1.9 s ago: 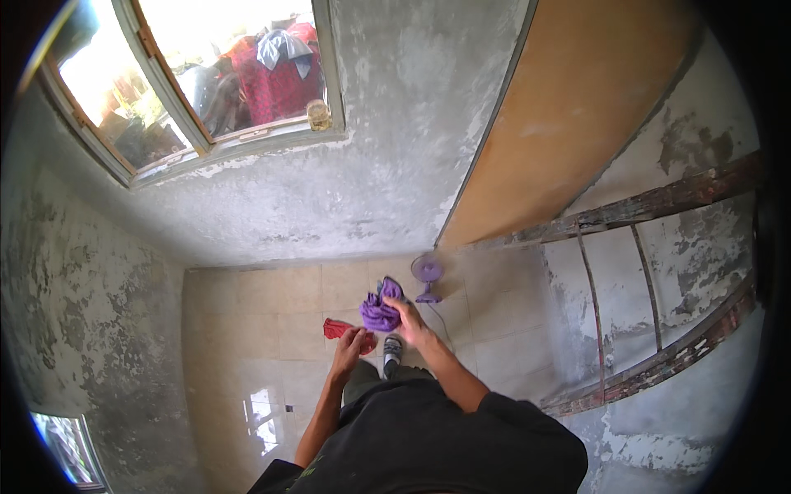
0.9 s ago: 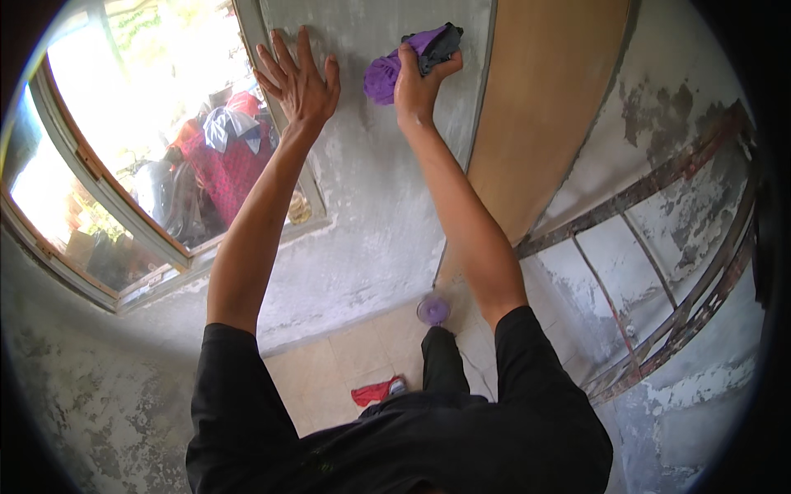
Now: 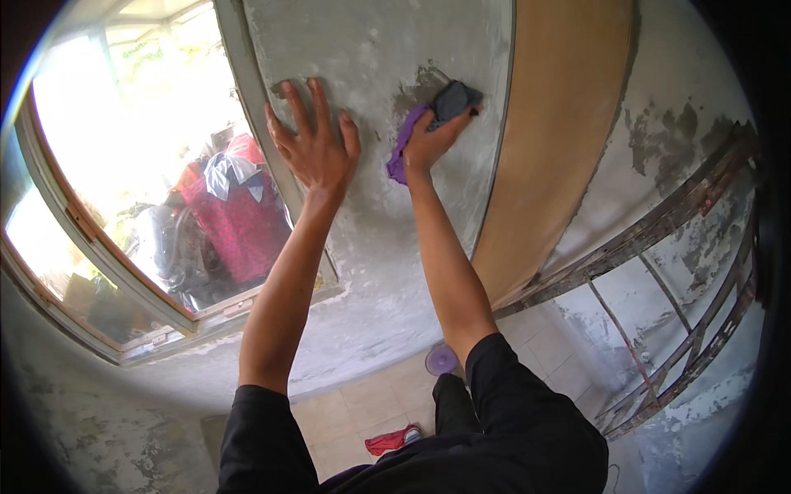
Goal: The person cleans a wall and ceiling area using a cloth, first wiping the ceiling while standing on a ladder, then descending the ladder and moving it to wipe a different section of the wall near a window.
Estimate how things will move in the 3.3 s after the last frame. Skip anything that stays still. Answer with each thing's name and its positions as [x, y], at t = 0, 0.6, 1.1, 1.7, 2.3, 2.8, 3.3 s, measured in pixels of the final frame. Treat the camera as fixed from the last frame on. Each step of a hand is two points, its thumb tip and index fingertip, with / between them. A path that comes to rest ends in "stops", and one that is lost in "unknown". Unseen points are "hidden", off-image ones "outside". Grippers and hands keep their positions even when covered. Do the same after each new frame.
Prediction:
purple and dark grey cloth: [430, 121] [387, 55] [392, 66] [391, 70] [386, 75] [373, 123] [383, 128]
left hand: [344, 116]/[316, 82] [340, 129]/[296, 97] [332, 125]/[298, 98] [335, 123]/[301, 94] [330, 123]/[299, 95] [328, 117]/[301, 89] [326, 118]/[299, 88]
right hand: [424, 108]/[467, 97] [378, 50]/[413, 10] [385, 60]/[416, 22] [381, 63]/[421, 28] [375, 63]/[415, 28] [377, 61]/[421, 27] [383, 56]/[425, 26]

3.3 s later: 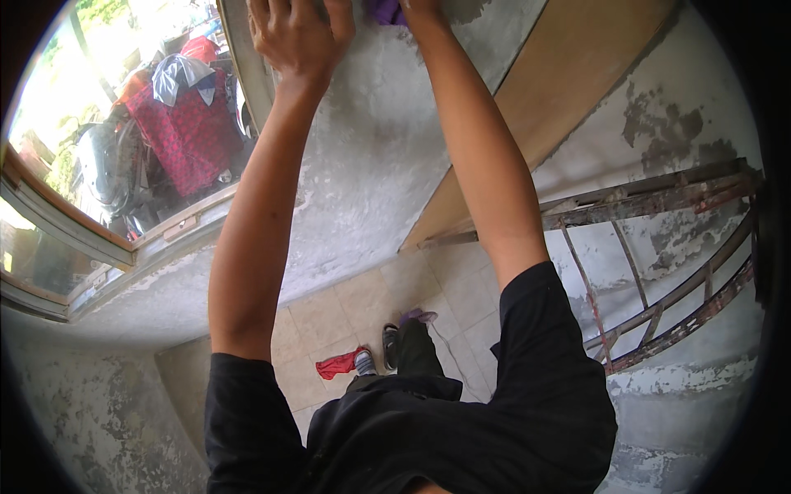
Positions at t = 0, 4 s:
purple and dark grey cloth: [388, 11] [382, 83]
right hand: outside [393, 28]/outside

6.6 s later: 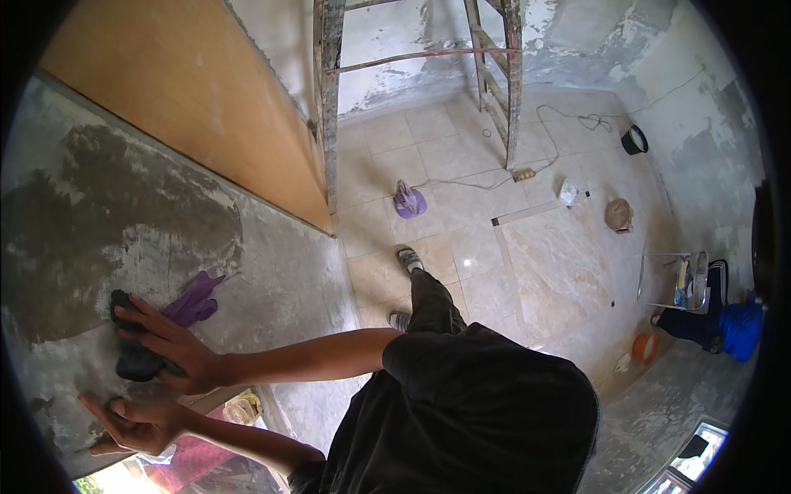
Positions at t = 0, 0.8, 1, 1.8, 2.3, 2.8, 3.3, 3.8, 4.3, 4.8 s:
purple and dark grey cloth: [154, 327] [174, 310] [155, 336] [96, 318] [211, 213] [45, 332] [171, 347] [60, 368] [186, 348] [184, 350]
left hand: [108, 404]/[105, 398] [113, 405]/[104, 390] [124, 425]/[109, 406] [139, 445]/[111, 433] [144, 436]/[112, 430] [152, 447]/[117, 435] unknown
right hand: [159, 363]/[138, 320] [166, 344]/[164, 300] [156, 378]/[127, 338] [99, 347]/[86, 289] [193, 225]/[201, 201] [56, 369]/[26, 314] [180, 384]/[149, 360] [86, 402]/[46, 379] [184, 366]/[158, 350] [190, 376]/[163, 361]

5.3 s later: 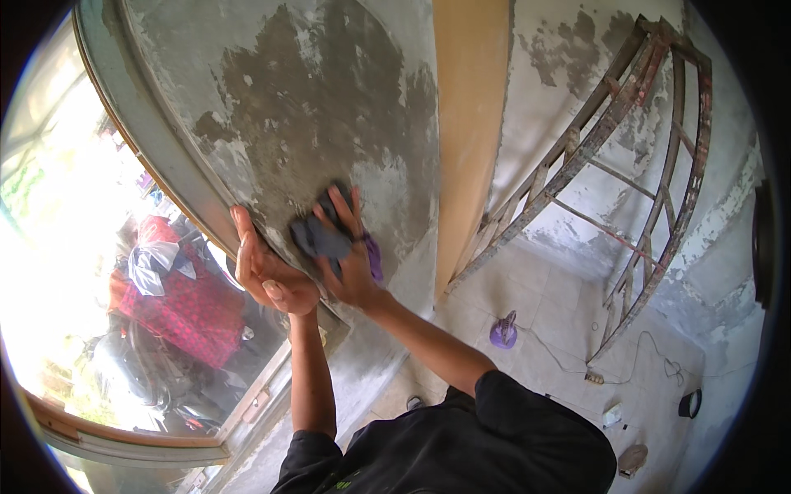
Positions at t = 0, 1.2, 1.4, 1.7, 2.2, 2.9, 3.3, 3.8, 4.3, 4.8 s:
purple and dark grey cloth: [331, 232] [405, 191] [424, 247] [421, 245] [427, 38] [424, 31] [442, 33] [296, 68] [254, 70] [358, 2]
left hand: [270, 280]/[248, 233] [270, 270]/[255, 231] [273, 270]/[255, 234] [267, 271]/[250, 238] [259, 281]/[243, 241] [287, 274]/[257, 227] [296, 271]/[247, 222] [290, 269]/[249, 219] [290, 277]/[256, 221] [288, 275]/[258, 224]
right hand: [319, 250]/[319, 210] [390, 202]/[407, 189] [420, 240]/[427, 240] [427, 224]/[427, 220] [394, 18]/outside [416, 18]/[426, 13] [428, 27]/[440, 17] [324, 72]/[311, 26] [240, 108]/[233, 57] outside

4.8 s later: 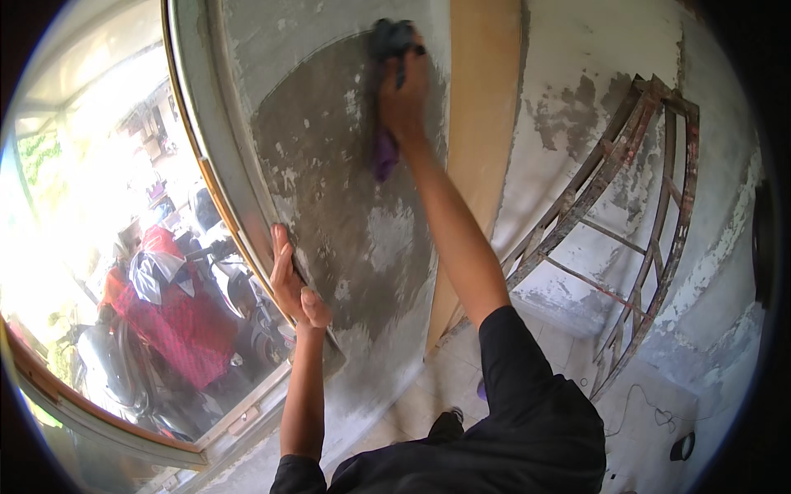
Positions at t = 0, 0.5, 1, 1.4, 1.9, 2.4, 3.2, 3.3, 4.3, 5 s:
purple and dark grey cloth: [392, 68] [441, 219] [366, 381] [383, 283] [376, 351] [372, 324] [431, 289] [429, 293] [427, 300] [407, 264]
left hand: [308, 290]/[288, 244] [308, 290]/[288, 240] [323, 280]/[305, 242] [325, 298]/[305, 261] [328, 302]/[306, 266] [322, 303]/[303, 263] [329, 305]/[317, 274] [328, 304]/[317, 274] [334, 292]/[326, 272] [324, 305]/[316, 285]
right hand: [396, 61]/[409, 38] [440, 205]/[448, 196] [378, 361]/[383, 359] [365, 302]/[373, 285] [358, 360]/[365, 347] [361, 325]/[368, 325] [429, 284]/[434, 295] [425, 289]/[430, 299] [417, 287]/[417, 283] [396, 273]/[406, 254]

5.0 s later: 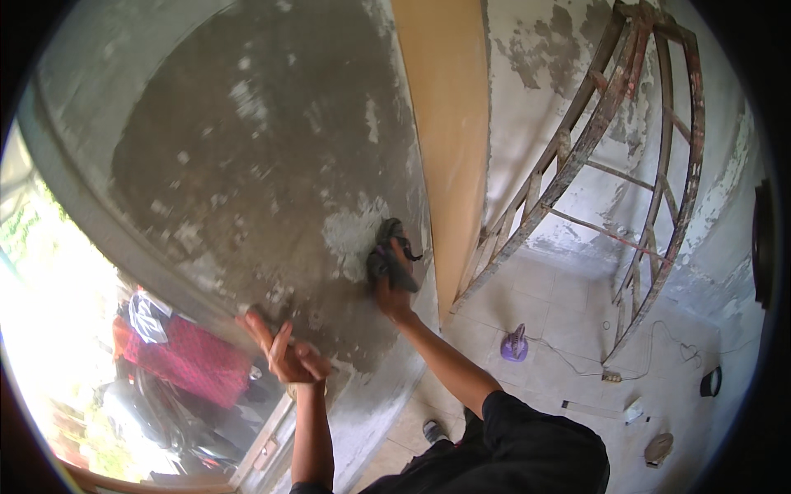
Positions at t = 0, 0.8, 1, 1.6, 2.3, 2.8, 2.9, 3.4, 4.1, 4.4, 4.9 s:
purple and dark grey cloth: [391, 257] [399, 348] [389, 355] [423, 285] [371, 372] [416, 297] [422, 298] [399, 357] [462, 367] [496, 374] [537, 302]
left hand: [297, 347]/[283, 324] [261, 372]/[255, 354] [276, 356]/[270, 341] [288, 355]/[284, 339] [293, 349]/[293, 333] [294, 358]/[290, 340] [292, 360]/[289, 341] [295, 348]/[291, 329] [324, 376]/[314, 345] [474, 352]/[468, 338] [518, 297]/[528, 301]
right hand: [380, 270]/[387, 245] [393, 346]/[397, 346] [386, 350]/[389, 347] [409, 290]/[419, 283] [367, 365]/[368, 362] [406, 300]/[410, 295] [413, 299]/[419, 296] [392, 353]/[399, 352] [465, 358]/[462, 365] [507, 367]/[497, 365] [529, 307]/[533, 301]

